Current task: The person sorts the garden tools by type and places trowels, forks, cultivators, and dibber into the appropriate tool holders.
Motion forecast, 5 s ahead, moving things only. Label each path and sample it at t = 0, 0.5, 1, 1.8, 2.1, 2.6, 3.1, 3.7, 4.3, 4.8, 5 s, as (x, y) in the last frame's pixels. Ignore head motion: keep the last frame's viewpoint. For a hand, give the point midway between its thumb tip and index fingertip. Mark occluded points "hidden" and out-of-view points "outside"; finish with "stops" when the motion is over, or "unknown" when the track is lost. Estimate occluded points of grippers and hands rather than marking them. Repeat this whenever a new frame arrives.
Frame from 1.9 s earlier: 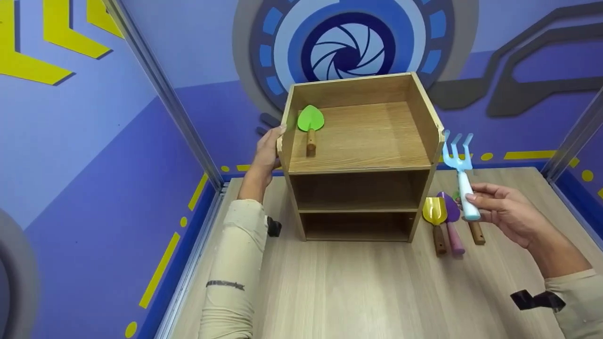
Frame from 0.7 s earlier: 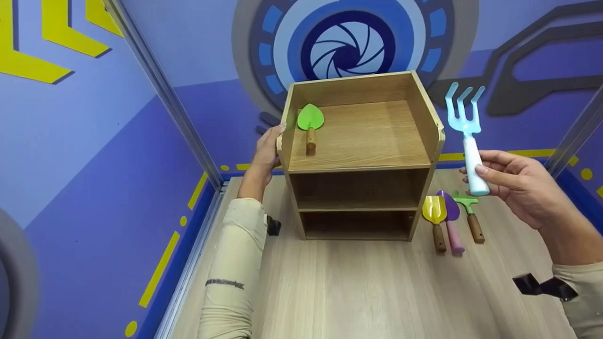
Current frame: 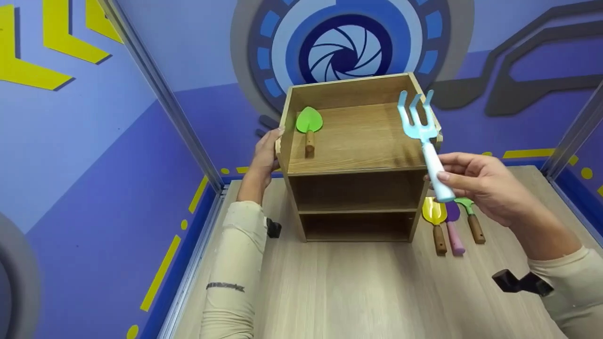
light blue garden fork: (427, 146) (387, 155) (370, 160) (366, 157) (364, 154) (361, 148) (357, 144) (356, 134) (356, 132) (355, 130) (355, 127)
right hand: (436, 176) (396, 180) (378, 180) (374, 174) (371, 170) (366, 162) (361, 156) (360, 145) (359, 144) (359, 139) (358, 139)

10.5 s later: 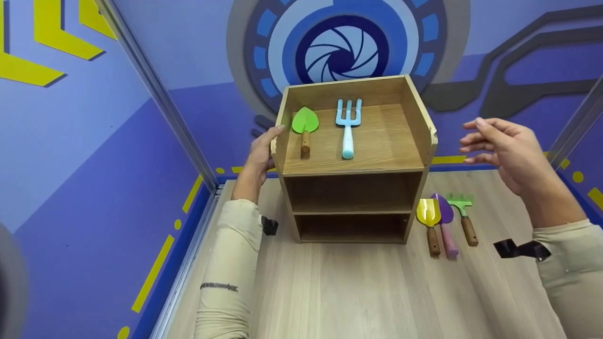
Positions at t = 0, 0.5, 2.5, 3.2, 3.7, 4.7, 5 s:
right hand: (469, 132) (488, 165) unknown

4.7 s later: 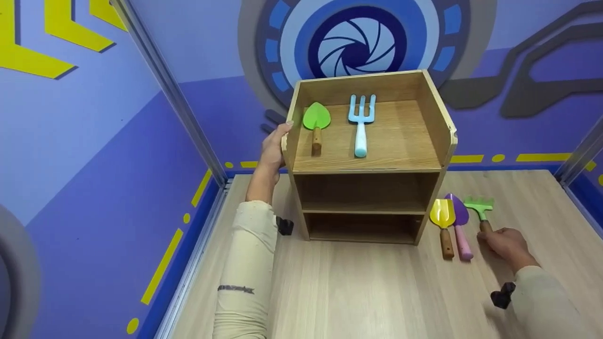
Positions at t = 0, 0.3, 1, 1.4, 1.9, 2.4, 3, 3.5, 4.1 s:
green hand rake with wooden handle: (484, 221) (485, 222) (488, 230) (487, 232) (487, 230) (489, 227) (491, 222) (485, 213) (484, 206)
right hand: (488, 237) (487, 241) (489, 246) (485, 243) (485, 239) (487, 237) (489, 232) (483, 223) (481, 218)

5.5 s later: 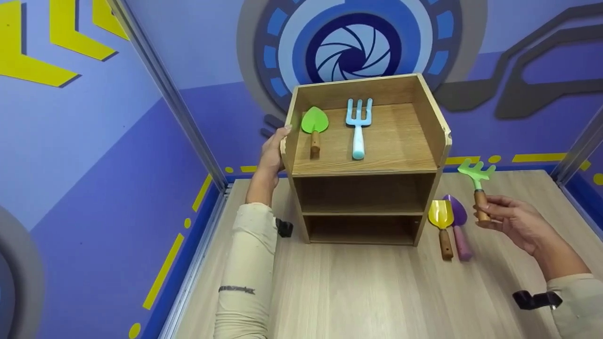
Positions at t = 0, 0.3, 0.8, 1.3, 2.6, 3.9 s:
green hand rake with wooden handle: (479, 191) (480, 185) (481, 176) (480, 169) (472, 153) (408, 162)
right hand: (482, 205) (485, 200) (486, 192) (486, 186) (478, 173) (412, 181)

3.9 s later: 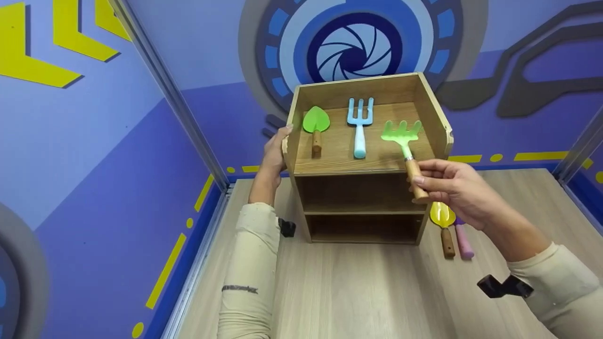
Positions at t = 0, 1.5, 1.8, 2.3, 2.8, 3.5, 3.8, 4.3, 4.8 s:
green hand rake with wooden handle: (410, 160) (400, 145) (401, 144) (400, 142) (400, 137) (396, 131) (396, 131) (396, 127) (395, 125)
right hand: (413, 179) (405, 157) (406, 156) (408, 152) (408, 152) (405, 147) (401, 149) stops

